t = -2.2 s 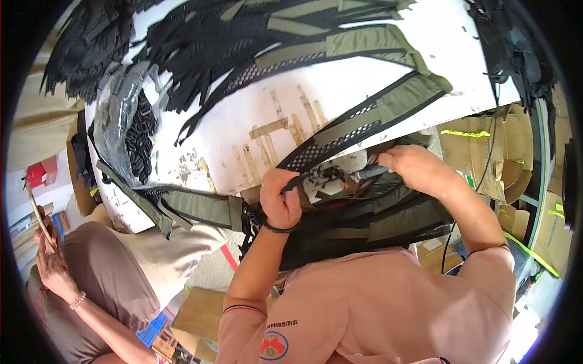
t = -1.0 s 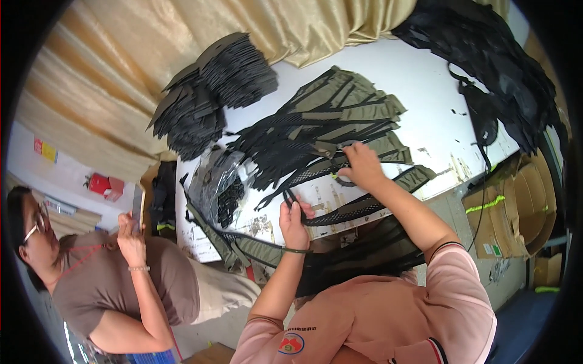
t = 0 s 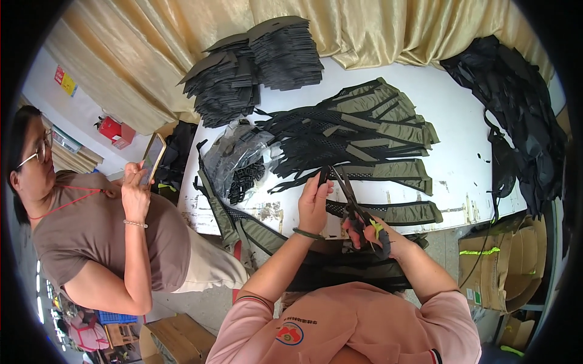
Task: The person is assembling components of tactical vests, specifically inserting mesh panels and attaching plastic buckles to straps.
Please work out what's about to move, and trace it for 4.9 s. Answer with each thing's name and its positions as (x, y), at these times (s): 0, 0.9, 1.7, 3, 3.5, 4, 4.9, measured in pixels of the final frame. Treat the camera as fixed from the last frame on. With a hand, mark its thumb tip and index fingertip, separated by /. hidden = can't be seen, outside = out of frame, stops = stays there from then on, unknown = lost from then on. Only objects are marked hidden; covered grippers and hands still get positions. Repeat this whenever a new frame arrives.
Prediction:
black-handled scissors: (353, 206) (352, 208) (375, 207) (458, 185) stops
olive and black mesh shoulder strap: (383, 213) (386, 214) (392, 214) (354, 222) (365, 197) (354, 202) (379, 210)
left hand: (325, 187)/(327, 173) (332, 197)/(341, 188) (336, 199)/(346, 193) (275, 194)/(275, 194) (275, 207)/(274, 207) (281, 210)/(274, 198) (294, 210)/(293, 208)
right hand: (370, 231)/(346, 228) (370, 234)/(341, 228) (364, 242)/(365, 231) (336, 230)/(334, 217) (378, 204)/(375, 198) (346, 205)/(347, 199) (315, 211)/(316, 206)

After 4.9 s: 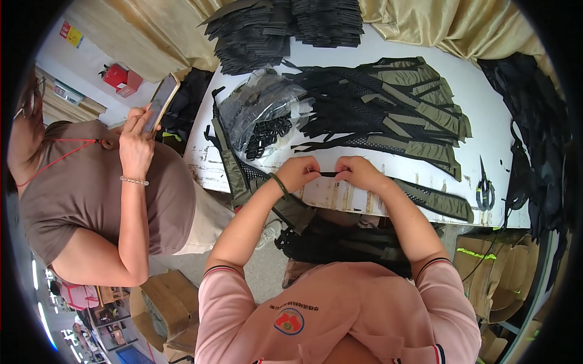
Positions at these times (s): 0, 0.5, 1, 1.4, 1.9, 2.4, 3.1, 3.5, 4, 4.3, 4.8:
olive and black mesh shoulder strap: (405, 191) (409, 193) (409, 192) (415, 194) (428, 199) stops
black plastic buckle: hidden hidden hidden (274, 127) (342, 186) (352, 193) (349, 194) (351, 199) (354, 194) (354, 195) (353, 191)
left hand: (316, 176)/(315, 172) (316, 176)/(314, 167) (277, 139)/(276, 130) (276, 135)/(268, 130) (337, 185)/(345, 177) (348, 185)/(354, 175) (350, 189)/(354, 178) (352, 192)/(356, 181) (351, 187)/(354, 174) (351, 189)/(354, 175) (351, 184)/(351, 170)
right hand: (339, 180)/(340, 175) (327, 176)/(324, 176) (331, 178)/(327, 176) (333, 176)/(330, 176) (358, 186)/(353, 186) (363, 196)/(357, 193) (364, 206)/(358, 203) (364, 205)/(358, 203) (363, 199)/(358, 197) (364, 205)/(359, 199) (365, 197)/(357, 192)

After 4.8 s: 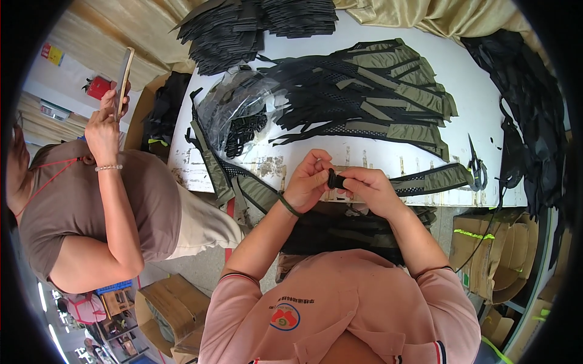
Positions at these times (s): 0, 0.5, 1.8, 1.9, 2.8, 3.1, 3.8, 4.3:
olive and black mesh shoulder strap: (415, 184) (417, 183) (419, 184) (419, 184) (418, 180) (417, 180) (410, 175) (406, 172)
black plastic buckle: (332, 179) (339, 183) (342, 186) (342, 186) (344, 180) (343, 184) (346, 175) (346, 178)
left hand: (329, 173)/(329, 159) (334, 177)/(336, 162) (339, 176)/(339, 166) (339, 177)/(340, 167) (339, 172)/(337, 164) (342, 172)/(343, 162) (340, 170)/(338, 167) (341, 174)/(342, 170)
right hand: (345, 186)/(336, 181) (350, 185)/(342, 184) (354, 190)/(349, 186) (354, 190)/(348, 186) (356, 188)/(354, 179) (351, 190)/(349, 181) (346, 188)/(354, 177) (345, 186)/(358, 177)

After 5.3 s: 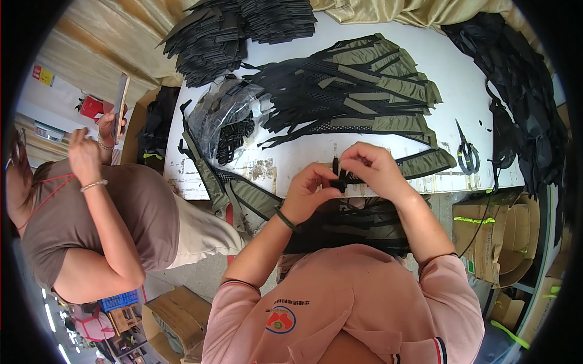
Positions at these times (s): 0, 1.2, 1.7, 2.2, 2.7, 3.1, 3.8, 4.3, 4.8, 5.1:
olive and black mesh shoulder strap: (405, 167) (390, 236) hidden hidden hidden hidden hidden hidden hidden hidden
olive and black mesh shoulder strap: (362, 125) (362, 125) (354, 137) (373, 152) (393, 160) (391, 161) (395, 157) (398, 160) (403, 161) (403, 161)
black plastic buckle: hidden hidden hidden hidden hidden hidden (239, 140) (289, 156) (309, 161) (316, 165)
left hand: (334, 192)/(331, 179) (292, 225)/(282, 223) (287, 161)/(282, 148) (295, 168)/(296, 169) (305, 179)/(307, 174) (303, 175)/(302, 169) (240, 148)/(237, 138) (286, 155)/(285, 150) (311, 163)/(307, 158) (313, 168)/(314, 158)
right hand: (345, 168)/(344, 160) (366, 234)/(364, 221) (368, 147)/(366, 128) (394, 161)/(395, 138) (319, 177)/(320, 176) (317, 176)/(316, 176) (315, 173)/(313, 170) (312, 170)/(309, 171) (322, 167)/(319, 171) (325, 169)/(323, 174)

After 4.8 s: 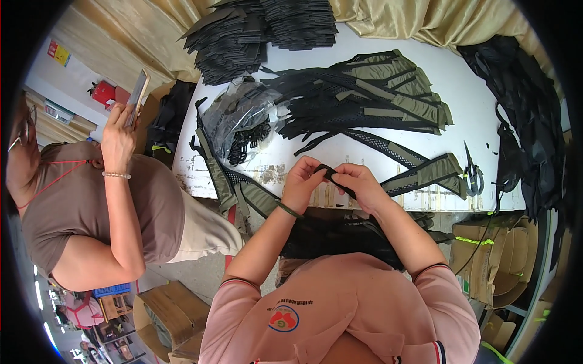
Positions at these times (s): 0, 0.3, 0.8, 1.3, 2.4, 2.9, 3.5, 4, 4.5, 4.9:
olive and black mesh shoulder strap: (413, 179) (413, 179) (415, 178) (413, 178) (411, 175) (406, 171) (406, 169) (413, 171) (384, 249) hidden
olive and black mesh shoulder strap: (387, 148) (387, 148) (387, 148) (387, 148) (387, 148) (387, 148) (387, 148) (387, 148) (387, 148) (404, 162)
black plastic buckle: (323, 170) (330, 175) (337, 169) (337, 171) (335, 173) (341, 176) (347, 179) (355, 191) hidden hidden
left hand: (325, 172)/(321, 167) (326, 177)/(328, 168) (330, 179)/(332, 167) (331, 182)/(333, 169) (335, 172)/(336, 173) (338, 173)/(336, 171) (344, 193)/(342, 184) (351, 204)/(352, 196) (288, 241)/(285, 244) (326, 209)/(326, 206)
right hand: (335, 178)/(332, 181) (338, 180)/(335, 184) (341, 174)/(337, 174) (341, 178)/(337, 177) (346, 187)/(344, 181) (342, 188)/(352, 177) (346, 190)/(358, 182) (359, 180)/(356, 177) (390, 249)/(393, 245) (373, 147)/(375, 141)

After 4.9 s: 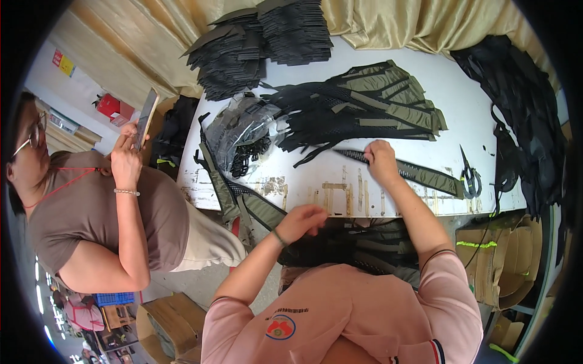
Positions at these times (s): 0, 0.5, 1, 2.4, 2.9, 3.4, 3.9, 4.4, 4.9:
olive and black mesh shoulder strap: (394, 167) (395, 183) (382, 181) (380, 188) (387, 184) (381, 188) (371, 189) (374, 215) (374, 230)
black plastic buckle: hidden hidden hidden (266, 154) (282, 163) (309, 178) (319, 181) (326, 184) (334, 183)
left hand: (324, 217)/(324, 214) (309, 181)/(308, 178) (304, 195)/(305, 185) (261, 158)/(265, 149) (277, 162)/(278, 159) (301, 170)/(308, 174) (315, 176)/(320, 179) (322, 175)/(326, 180) (331, 173)/(332, 181)
right hand: (368, 156)/(370, 150) (363, 181)/(365, 178) (359, 183)/(361, 180) (321, 190)/(318, 188) (316, 177)/(315, 178) (321, 182)/(316, 181) (328, 184)/(327, 180) (337, 186)/(335, 186) (340, 191)/(337, 185)

